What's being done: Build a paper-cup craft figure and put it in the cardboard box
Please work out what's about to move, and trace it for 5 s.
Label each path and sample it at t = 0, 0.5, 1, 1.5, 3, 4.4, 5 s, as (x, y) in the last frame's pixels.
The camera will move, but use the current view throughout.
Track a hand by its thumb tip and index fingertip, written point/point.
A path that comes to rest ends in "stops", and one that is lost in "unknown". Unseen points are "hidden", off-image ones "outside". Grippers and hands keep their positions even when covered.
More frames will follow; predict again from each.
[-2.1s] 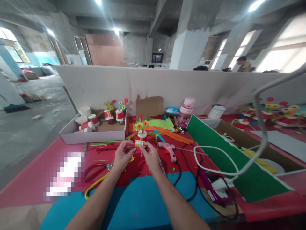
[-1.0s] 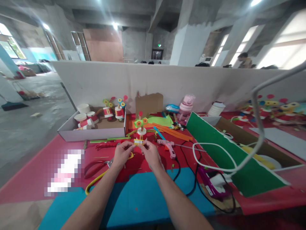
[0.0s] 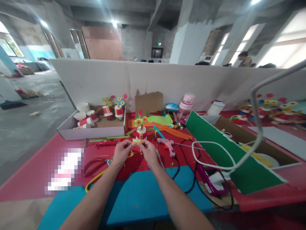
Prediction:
right hand: (138, 142)/(138, 145) (137, 143)/(136, 142) (138, 143)/(137, 144) (137, 143)/(138, 143) (139, 143)/(137, 145) (139, 142)/(138, 143) (137, 143)/(140, 137)

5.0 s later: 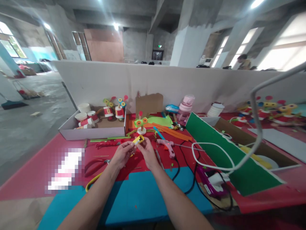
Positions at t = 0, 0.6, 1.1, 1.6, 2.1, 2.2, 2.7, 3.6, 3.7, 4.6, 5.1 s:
small yellow paper tube: (139, 140) (140, 139) (142, 139) (141, 139) (139, 145) (141, 143) (142, 143) (144, 142) stops
yellow-handled scissors: (109, 163) (110, 163) (105, 160) (121, 145) (124, 146) (124, 146) (121, 147) (124, 149) stops
left hand: (135, 143)/(134, 145) (97, 176)/(105, 161) (100, 172)/(100, 155) (120, 147)/(123, 138) (123, 149)/(125, 141) (123, 149)/(126, 141) (119, 150)/(123, 142) (121, 151)/(126, 143) stops
right hand: (137, 144)/(140, 138) (143, 140)/(144, 138) (146, 139)/(146, 137) (144, 140)/(145, 134) (141, 143)/(143, 137) (142, 142)/(145, 136) (142, 142)/(143, 136) (143, 141)/(145, 136) stops

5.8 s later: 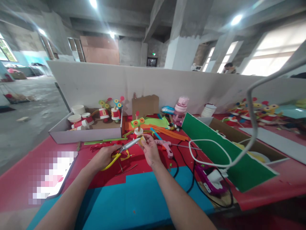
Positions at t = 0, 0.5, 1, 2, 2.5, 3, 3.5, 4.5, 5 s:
left hand: (117, 154)/(123, 147) (120, 155)/(124, 147) (121, 155)/(124, 149) (120, 154)/(123, 146) (120, 154)/(123, 146) (120, 154)/(124, 147) (122, 155)/(124, 149) (120, 154)/(123, 145) (124, 155)/(126, 147)

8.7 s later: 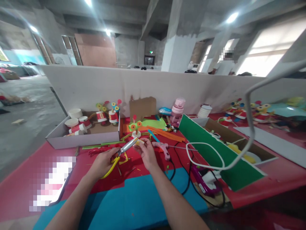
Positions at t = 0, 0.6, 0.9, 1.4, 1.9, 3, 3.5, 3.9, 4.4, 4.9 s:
left hand: (117, 158)/(121, 150) (118, 160)/(123, 151) (120, 159)/(124, 152) (121, 159)/(124, 153) (121, 160)/(123, 154) stops

